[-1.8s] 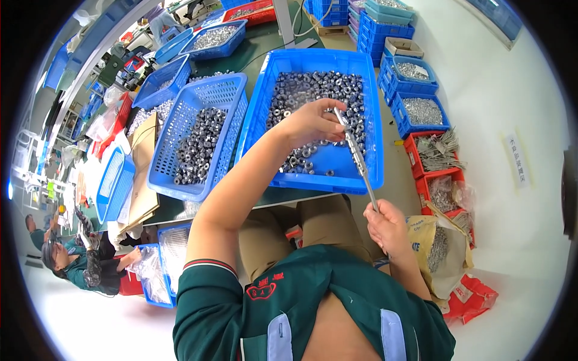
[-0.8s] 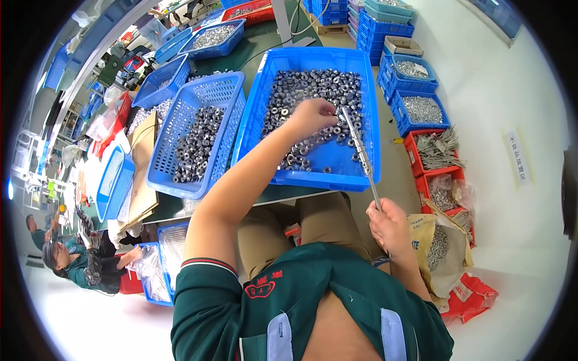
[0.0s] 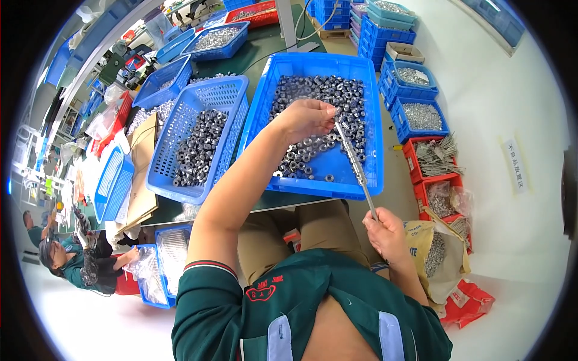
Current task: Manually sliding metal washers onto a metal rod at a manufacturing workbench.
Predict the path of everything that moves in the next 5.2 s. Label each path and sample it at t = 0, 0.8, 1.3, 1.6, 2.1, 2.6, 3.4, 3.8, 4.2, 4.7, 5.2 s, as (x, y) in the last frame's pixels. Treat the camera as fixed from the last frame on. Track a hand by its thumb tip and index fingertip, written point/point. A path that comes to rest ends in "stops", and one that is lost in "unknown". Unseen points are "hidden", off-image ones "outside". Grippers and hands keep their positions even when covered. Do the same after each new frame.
long metal rod: (364, 185) (366, 181) (374, 177) (376, 181) (374, 183) (361, 181) (366, 178) (367, 179) (360, 181) (357, 179) (342, 156)
metal washer: hidden hidden hidden hidden (345, 124) (332, 111) hidden hidden hidden hidden hidden
metal washer: hidden hidden hidden hidden hidden hidden hidden hidden (325, 111) (334, 126) hidden
left hand: (334, 109)/(335, 112) (327, 106)/(332, 107) (341, 119)/(343, 122) (345, 155)/(349, 150) (342, 123)/(344, 126) (330, 105)/(332, 107) (318, 131)/(317, 122) (320, 139)/(321, 129) (324, 104)/(329, 110) (332, 114)/(338, 121) (303, 107)/(304, 95)
right hand: (368, 220)/(368, 224) (373, 217)/(369, 221) (377, 211)/(374, 216) (379, 216)/(377, 219) (376, 217)/(375, 222) (366, 217)/(365, 221) (370, 213)/(369, 216) (369, 214)/(368, 217) (366, 217)/(366, 220) (363, 215)/(362, 219) (352, 193)/(352, 197)

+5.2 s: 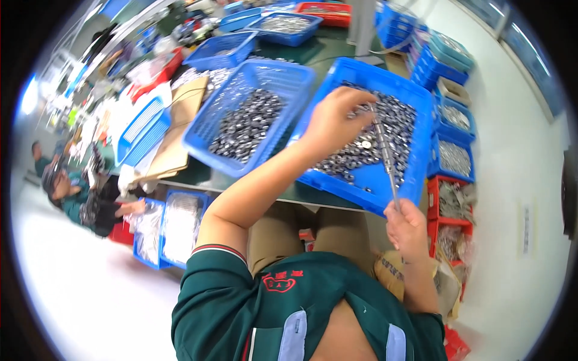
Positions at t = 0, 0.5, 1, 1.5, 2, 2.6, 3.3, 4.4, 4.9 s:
long metal rod: (390, 173) (269, 151) (316, 166) (414, 183) (409, 182) (393, 184) (397, 183) (390, 188) (394, 185)
metal washer: hidden hidden hidden hidden hidden (377, 116) (394, 159) (388, 177) (394, 174)
metal washer: hidden hidden hidden hidden hidden hidden hidden (375, 118) (394, 168)
left hand: (368, 117)/(371, 106) (260, 150)/(268, 141) (246, 152)/(254, 142) (357, 143)/(363, 137) (357, 155)/(358, 146) (374, 111)/(381, 114) (389, 156)/(396, 153) (373, 113)/(383, 119) (385, 161)/(390, 162)
right hand: (388, 209)/(386, 213) (269, 161)/(275, 166) (338, 195)/(344, 204) (405, 211)/(404, 215) (401, 214)/(399, 217) (391, 224)/(391, 230) (393, 210)/(390, 215) (387, 229)/(387, 233) (388, 219)/(387, 223)

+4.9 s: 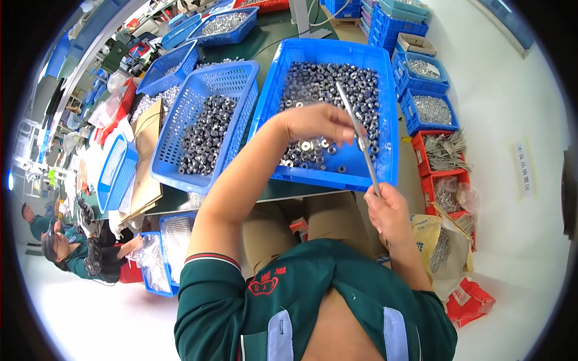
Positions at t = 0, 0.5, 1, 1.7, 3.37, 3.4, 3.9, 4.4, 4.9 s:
long metal rod: (368, 159) (378, 165) (371, 166) (364, 166) (368, 169) (368, 170) (372, 175) (374, 163) (370, 165)
metal washer: (364, 147) (374, 154) (368, 160) (362, 162) (370, 176) (370, 176) (373, 177) (373, 161) hidden
metal washer: (362, 141) (373, 148) (366, 154) (359, 157) hidden hidden hidden hidden hidden
metal washer: hidden hidden (334, 96) (339, 114) (365, 164) (365, 164) (366, 164) hidden hidden
metal washer: hidden hidden hidden hidden (335, 100) (335, 100) (330, 98) (367, 144) (359, 137)
left hand: (351, 136)/(358, 134) (324, 144)/(329, 142) (330, 90)/(340, 95) (339, 107)/(345, 111) (334, 95)/(341, 97) (333, 95)/(340, 97) (332, 100)/(336, 96) (335, 142)/(336, 133) (338, 102)/(336, 102)
right hand: (369, 195)/(369, 200) (379, 202)/(378, 205) (375, 207)/(376, 211) (372, 208)/(372, 212) (374, 208)/(375, 213) (374, 209)/(375, 213) (380, 210)/(378, 213) (375, 195)/(374, 201) (376, 204)/(376, 209)

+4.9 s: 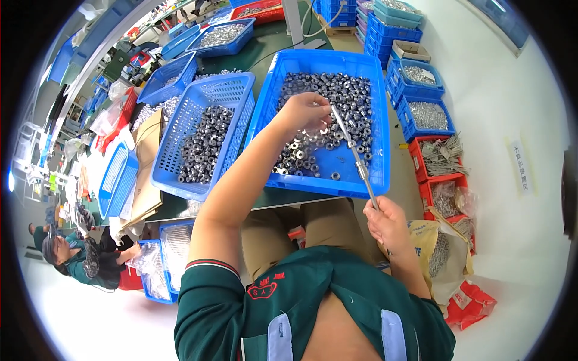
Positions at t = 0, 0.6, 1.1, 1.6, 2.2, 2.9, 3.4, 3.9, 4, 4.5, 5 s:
metal washer: (329, 110) (330, 106) (363, 138) hidden hidden hidden hidden hidden hidden hidden hidden
metal washer: hidden hidden hidden hidden (333, 110) (351, 144) hidden hidden hidden hidden hidden
metal washer: hidden hidden hidden hidden hidden hidden hidden (335, 109) (336, 110) (331, 112) (336, 128)
left hand: (331, 111)/(330, 111) (328, 103)/(332, 101) (336, 130)/(337, 122) (329, 151)/(335, 148) (332, 106)/(339, 107) (348, 139)/(352, 141) (339, 151)/(340, 144) (331, 104)/(337, 106) (332, 105)/(338, 108) (328, 107)/(333, 111) (329, 125)/(342, 123)

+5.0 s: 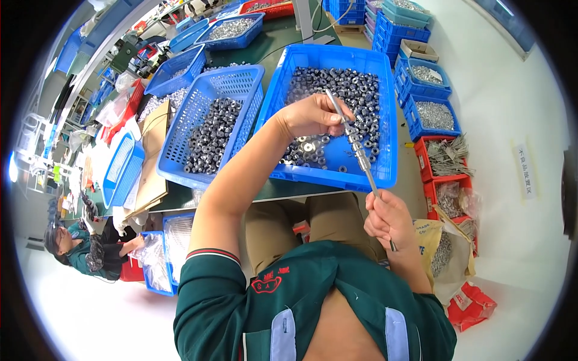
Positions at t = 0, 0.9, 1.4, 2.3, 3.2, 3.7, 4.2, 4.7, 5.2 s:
metal washer: hidden hidden hidden (340, 127) (353, 132) hidden hidden hidden hidden
metal washer: hidden hidden hidden hidden hidden (324, 107) (326, 103) (329, 104) (347, 127)
left hand: (338, 117)/(351, 116) (343, 121)/(350, 123) (308, 152)/(311, 145) (337, 118)/(341, 120) (321, 150)/(324, 145) (318, 105)/(322, 101) (319, 99)/(326, 101) (325, 98)/(332, 106) (338, 126)/(341, 124)

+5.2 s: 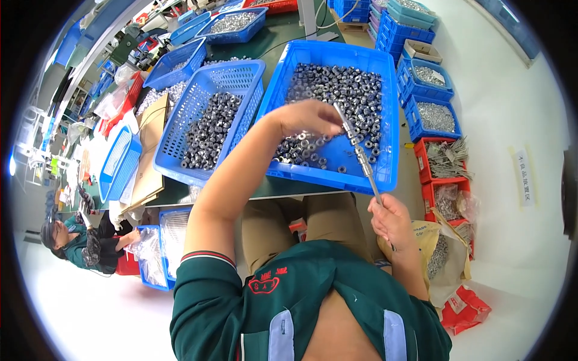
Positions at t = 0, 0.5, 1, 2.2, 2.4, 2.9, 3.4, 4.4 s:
metal washer: hidden hidden hidden hidden hidden (340, 104) (344, 119) hidden
left hand: (338, 125)/(342, 123) (329, 132)/(330, 124) (333, 135)/(335, 123) (324, 142)/(330, 135) (326, 140)/(329, 133) (338, 101)/(344, 102) (344, 114)/(345, 114) (326, 129)/(324, 124)

